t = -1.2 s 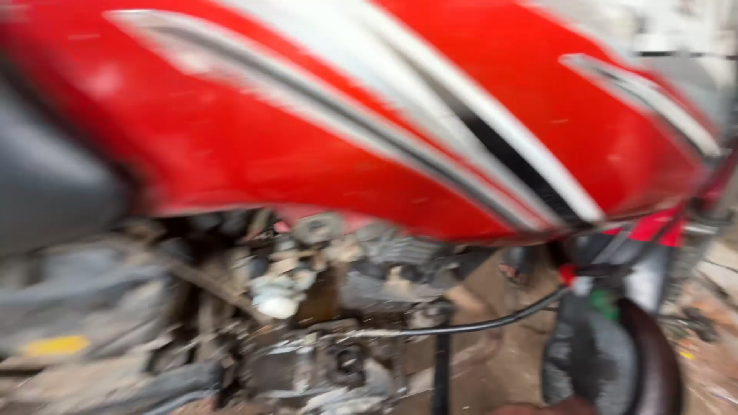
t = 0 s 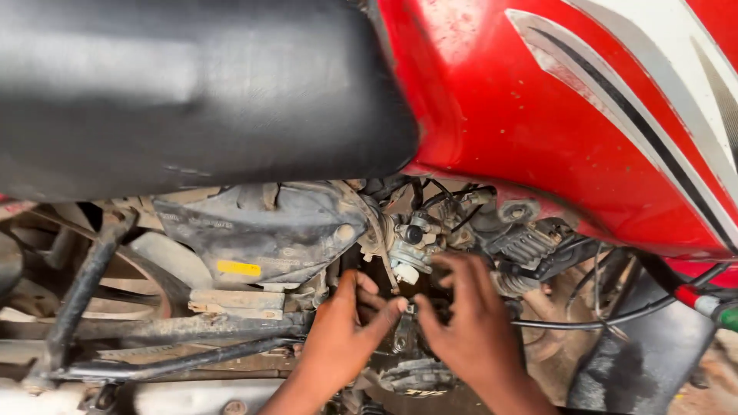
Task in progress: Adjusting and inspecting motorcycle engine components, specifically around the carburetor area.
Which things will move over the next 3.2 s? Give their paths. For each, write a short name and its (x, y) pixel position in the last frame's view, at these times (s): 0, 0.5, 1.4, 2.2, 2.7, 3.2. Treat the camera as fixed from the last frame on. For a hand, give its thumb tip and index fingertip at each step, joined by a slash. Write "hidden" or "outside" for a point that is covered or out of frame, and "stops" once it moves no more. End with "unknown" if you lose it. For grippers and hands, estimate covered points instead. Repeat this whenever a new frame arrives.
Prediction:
left hand: (403, 309)/(375, 299) (392, 303)/(375, 290) (375, 280)/(379, 256) (369, 286)/(371, 252) (373, 286)/(376, 252) (373, 283)/(367, 248)
right hand: (421, 300)/(438, 257) (412, 299)/(429, 260) (420, 289)/(432, 258) (425, 283)/(434, 254) (419, 286)/(433, 253) (422, 273)/(430, 250)

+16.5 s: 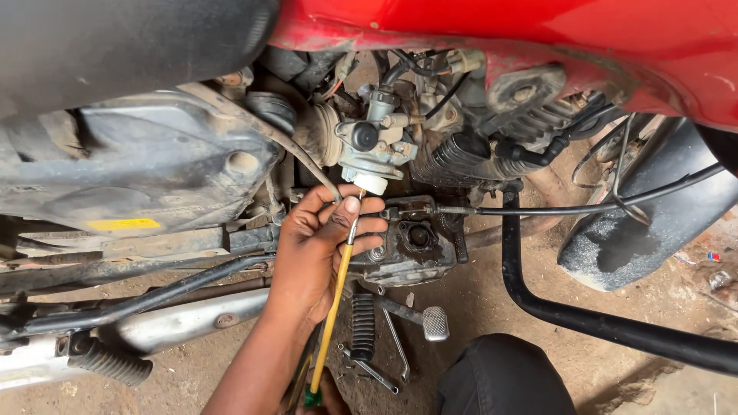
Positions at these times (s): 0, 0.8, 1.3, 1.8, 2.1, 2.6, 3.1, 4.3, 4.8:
yellow screwdriver with green handle: (334, 309) (338, 307) (344, 306) (342, 312) (342, 313) (345, 312) (343, 311) (350, 319) (349, 320)
small brass carburetor jet: (362, 194) (362, 194) (362, 203) (361, 210) stops
left hand: (352, 200)/(360, 194) (358, 229)/(352, 218) (348, 220)/(348, 215) (354, 224)/(355, 211) (356, 228)/(357, 213) (357, 226)/(358, 212) (354, 226)/(357, 210) (366, 233)/(361, 212) (364, 229)/(342, 230)

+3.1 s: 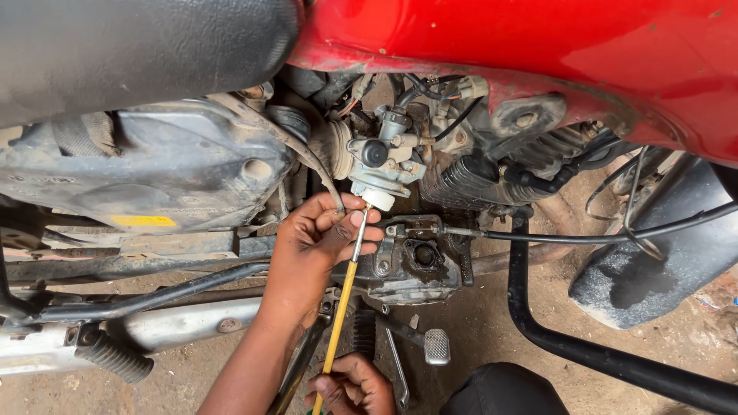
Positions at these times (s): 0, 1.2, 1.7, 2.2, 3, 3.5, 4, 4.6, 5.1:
yellow screwdriver with green handle: (343, 307) (348, 314) (348, 315) (349, 313) (347, 314) (344, 315) (345, 315) (358, 311) (359, 313)
left hand: (357, 222)/(360, 207) (367, 229)/(364, 209) (367, 225)/(346, 225) (368, 224)/(338, 230) (362, 225)/(340, 226) (370, 214)/(364, 212) (357, 221)/(351, 213) (355, 219)/(370, 223) (388, 232)/(391, 223)
right hand: (322, 376)/(322, 376) (317, 377)/(339, 374) (322, 366)/(339, 361) (337, 354)/(334, 341) (341, 352)/(325, 349) (338, 359)/(323, 358) (340, 361)/(331, 370) (353, 348)/(335, 353) (357, 342)/(337, 345)

